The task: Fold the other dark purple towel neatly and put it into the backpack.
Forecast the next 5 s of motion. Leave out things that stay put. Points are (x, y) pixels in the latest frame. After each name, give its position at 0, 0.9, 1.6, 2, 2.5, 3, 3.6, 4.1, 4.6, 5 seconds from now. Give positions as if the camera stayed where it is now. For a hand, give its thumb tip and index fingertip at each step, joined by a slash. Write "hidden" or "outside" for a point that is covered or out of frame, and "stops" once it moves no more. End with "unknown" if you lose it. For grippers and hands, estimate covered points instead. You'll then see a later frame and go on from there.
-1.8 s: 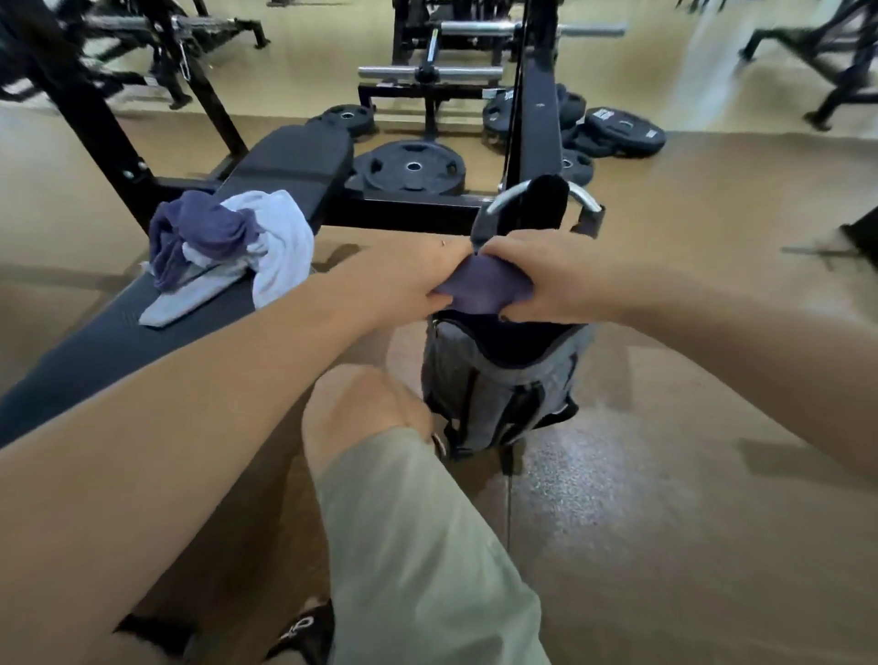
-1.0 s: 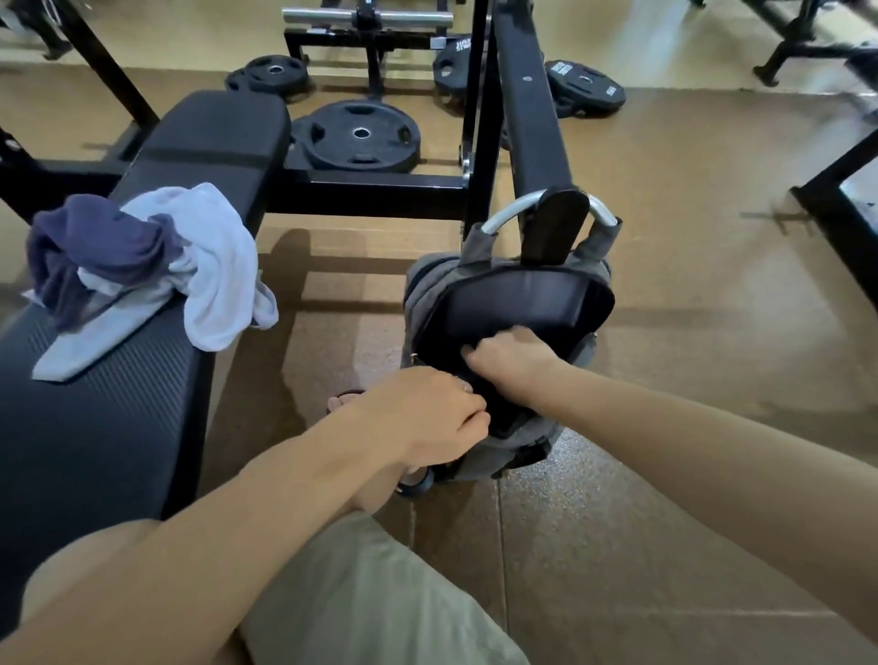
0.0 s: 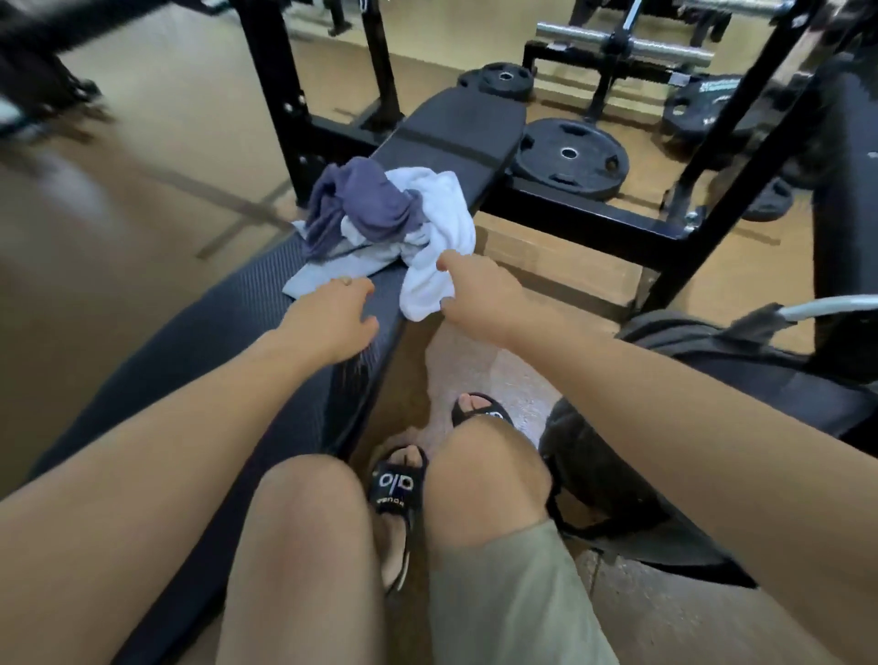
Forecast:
dark purple towel: (357, 202) (319, 212) (334, 335) (280, 373) (298, 338) (285, 317) (252, 325) (247, 359) (245, 355) (220, 359)
left hand: (374, 315)/(368, 286) (342, 255)/(297, 208) (264, 257)/(269, 259) (273, 266)/(263, 268) (160, 262)/(166, 249) (97, 248)/(91, 221) (113, 195)/(100, 184) (94, 335)/(56, 278) (88, 215)/(78, 251) outside/(15, 150)
right hand: (452, 297)/(447, 274) (343, 186)/(346, 195) (396, 262)/(384, 262) (288, 287)/(306, 285) (301, 236)/(280, 214) (336, 194)/(320, 206) (266, 315)/(271, 323) (231, 208)/(235, 212) (200, 199)/(198, 200) (142, 233)/(165, 233)

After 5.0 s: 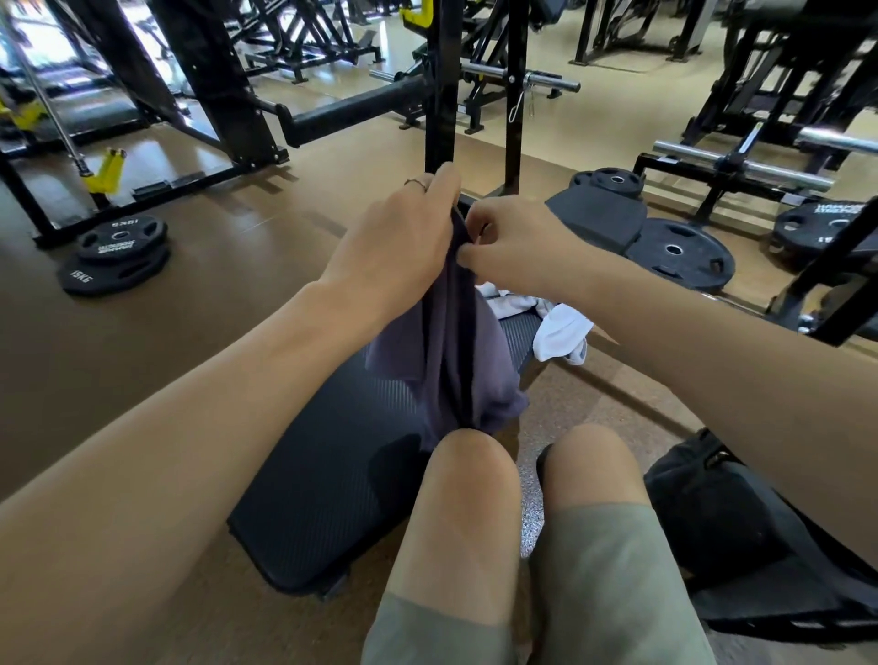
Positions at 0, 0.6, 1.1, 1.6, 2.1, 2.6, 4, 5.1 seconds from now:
dark purple towel: (453, 340) (467, 342) (470, 355) (485, 344) (442, 303) (463, 303) (392, 410) (385, 373)
left hand: (438, 207)/(443, 199) (403, 274)/(425, 265) (473, 291)/(443, 284) (475, 309)/(453, 318) (371, 299)/(381, 294) (385, 353)/(377, 356) (372, 334)/(364, 331) (379, 268)/(373, 239)
right hand: (466, 249)/(472, 251) (476, 223)/(473, 221) (460, 200)/(454, 206) (477, 174)/(470, 179) (538, 202)/(528, 194) (562, 200)/(548, 195) (445, 332)/(430, 326) (399, 276)/(400, 267)

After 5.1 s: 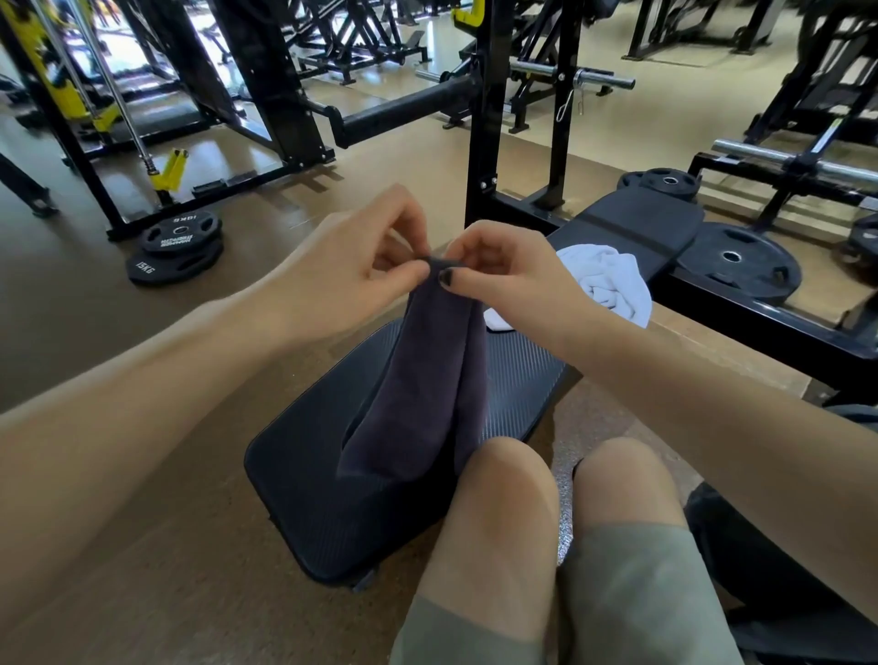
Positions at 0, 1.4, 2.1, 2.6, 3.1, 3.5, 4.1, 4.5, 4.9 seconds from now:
dark purple towel: (428, 377) (492, 345) (426, 419) (385, 408) (397, 402) (394, 381) (381, 371) (371, 365) (365, 348)
left hand: (427, 271)/(422, 243) (405, 358)/(412, 351) (325, 389)/(333, 385) (287, 380)/(286, 374) (289, 402)/(283, 402) (251, 356)/(265, 349) (234, 341)/(251, 329) (207, 328)/(232, 315) (210, 309)/(229, 303)
right hand: (445, 280)/(447, 271) (579, 207)/(604, 211) (549, 309)/(510, 311) (504, 314)/(498, 319) (509, 291)/(521, 293) (516, 276)/(529, 277) (517, 272)/(500, 265) (503, 266)/(501, 267) (497, 257)/(495, 260)

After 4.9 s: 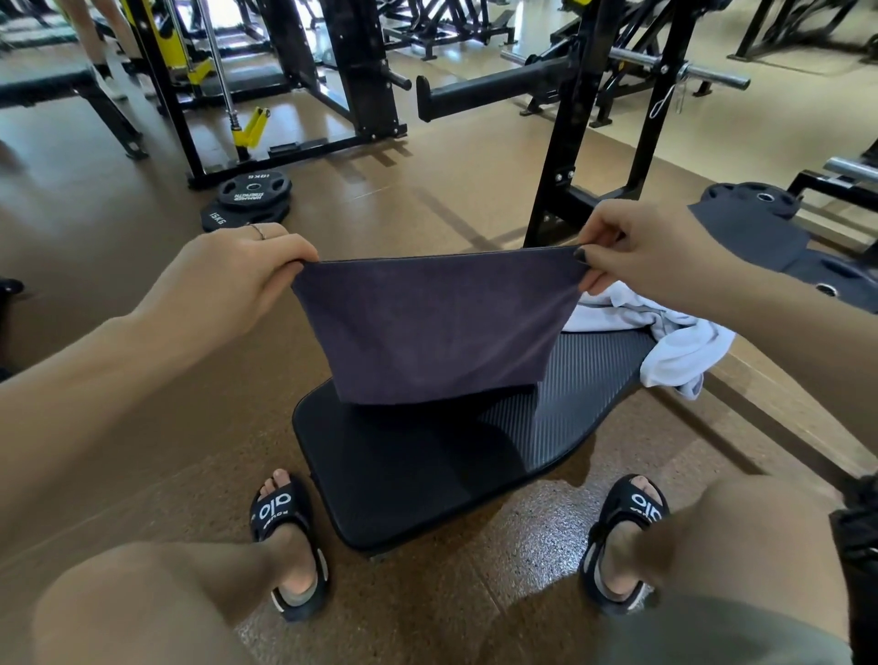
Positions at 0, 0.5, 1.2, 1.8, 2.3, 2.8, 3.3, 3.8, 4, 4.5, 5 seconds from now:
dark purple towel: (436, 326) (409, 257) (439, 411) (443, 404) (447, 419) (451, 409) (440, 414) (447, 406) (475, 402) (492, 407) (495, 410)
left hand: (293, 263)/(312, 259) (278, 240)/(295, 234) (350, 528)/(362, 520) (420, 433)/(396, 396) (409, 366)/(386, 339) (364, 380)/(326, 354) (355, 371)/(353, 348) (360, 345)/(369, 336) (402, 320)/(410, 311) (494, 323)/(495, 326) (510, 329)/(504, 324)
right hand: (591, 251)/(588, 254) (558, 222)/(552, 222) (571, 488)/(557, 470) (484, 421)/(495, 387) (472, 348)/(485, 319) (394, 442)/(399, 405) (367, 527)/(343, 491) (376, 500)/(367, 474) (442, 454)/(449, 451) (553, 448)/(546, 447) (560, 451)/(556, 457)

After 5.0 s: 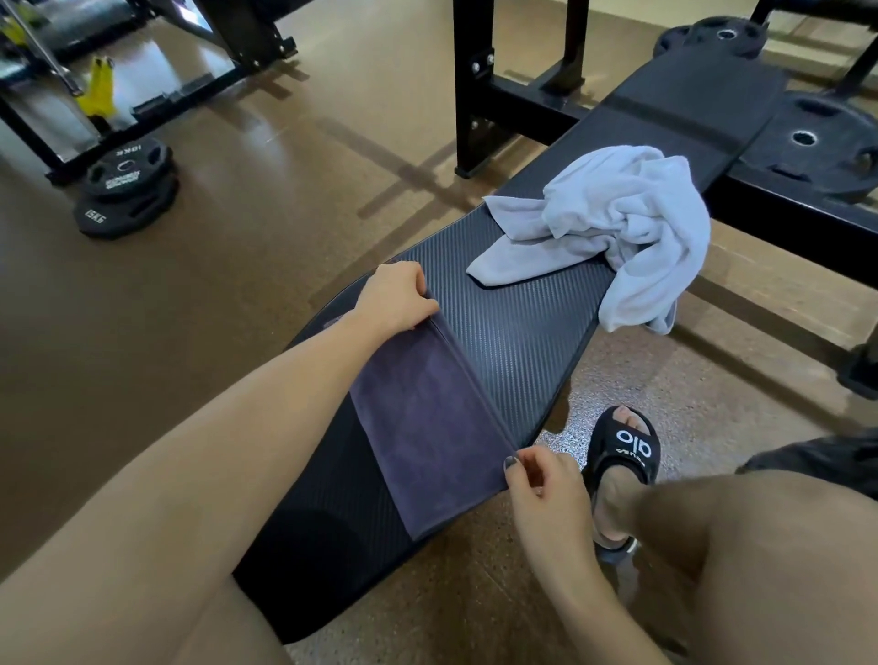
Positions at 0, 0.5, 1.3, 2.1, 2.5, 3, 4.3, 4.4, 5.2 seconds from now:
dark purple towel: (425, 418) (432, 411) (434, 412) (433, 411) (435, 413) (427, 407) (411, 382) stops
left hand: (429, 303)/(421, 297) (422, 281)/(426, 283) (428, 289)/(425, 290) (416, 286)/(420, 280) (410, 362)/(407, 318) (451, 558)/(441, 454) (383, 424)/(390, 431) (385, 414)/(391, 424) (385, 428)/(387, 444)
right hand: (511, 456)/(506, 467) (519, 468)/(525, 486) (518, 461)/(535, 484) (524, 467)/(529, 461) (524, 469)/(522, 465) (513, 485)/(504, 412) (479, 393)/(483, 403) (476, 388)/(488, 398) (479, 385)/(504, 409)

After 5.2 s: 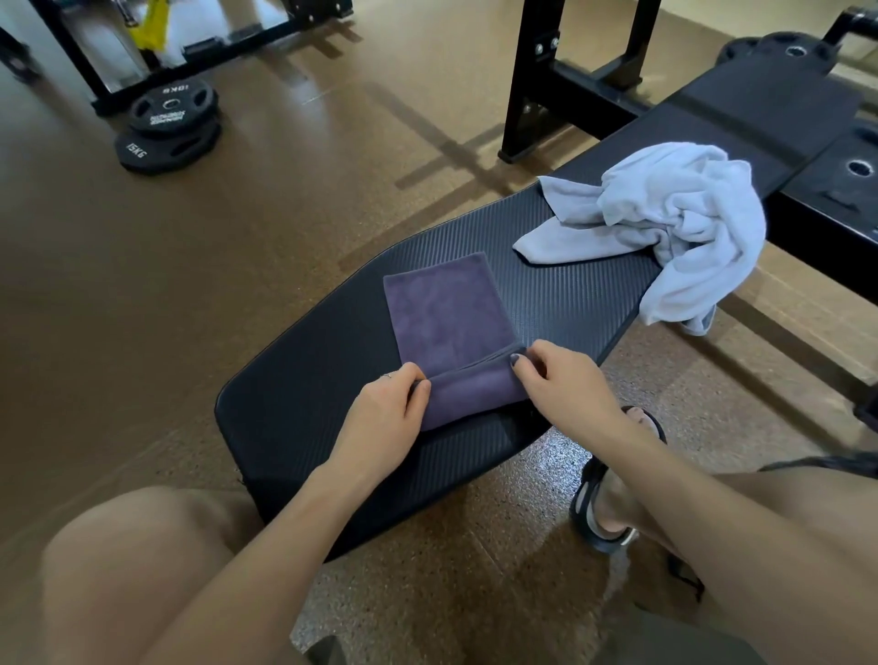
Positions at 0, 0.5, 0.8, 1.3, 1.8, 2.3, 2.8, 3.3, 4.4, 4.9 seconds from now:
dark purple towel: (454, 340) (455, 343) (451, 343) (453, 340) (450, 320) (447, 317) (441, 308) (444, 315) (442, 318) (460, 428)
left hand: (422, 381)/(421, 397) (429, 388)/(418, 381) (429, 385)/(428, 383) (408, 390)/(430, 380) (419, 356)/(419, 358) (407, 327)/(398, 329) (408, 329)/(407, 324) (435, 373)/(414, 328) (401, 307)/(394, 305) (428, 420)/(416, 404)
right hand: (517, 354)/(539, 379) (520, 366)/(538, 357) (514, 377)/(500, 360) (521, 381)/(495, 343) (500, 338)/(497, 297) (496, 324)/(502, 297) (486, 346)/(459, 319) (504, 349)/(478, 301) (479, 294)/(489, 280) (497, 392)/(510, 365)

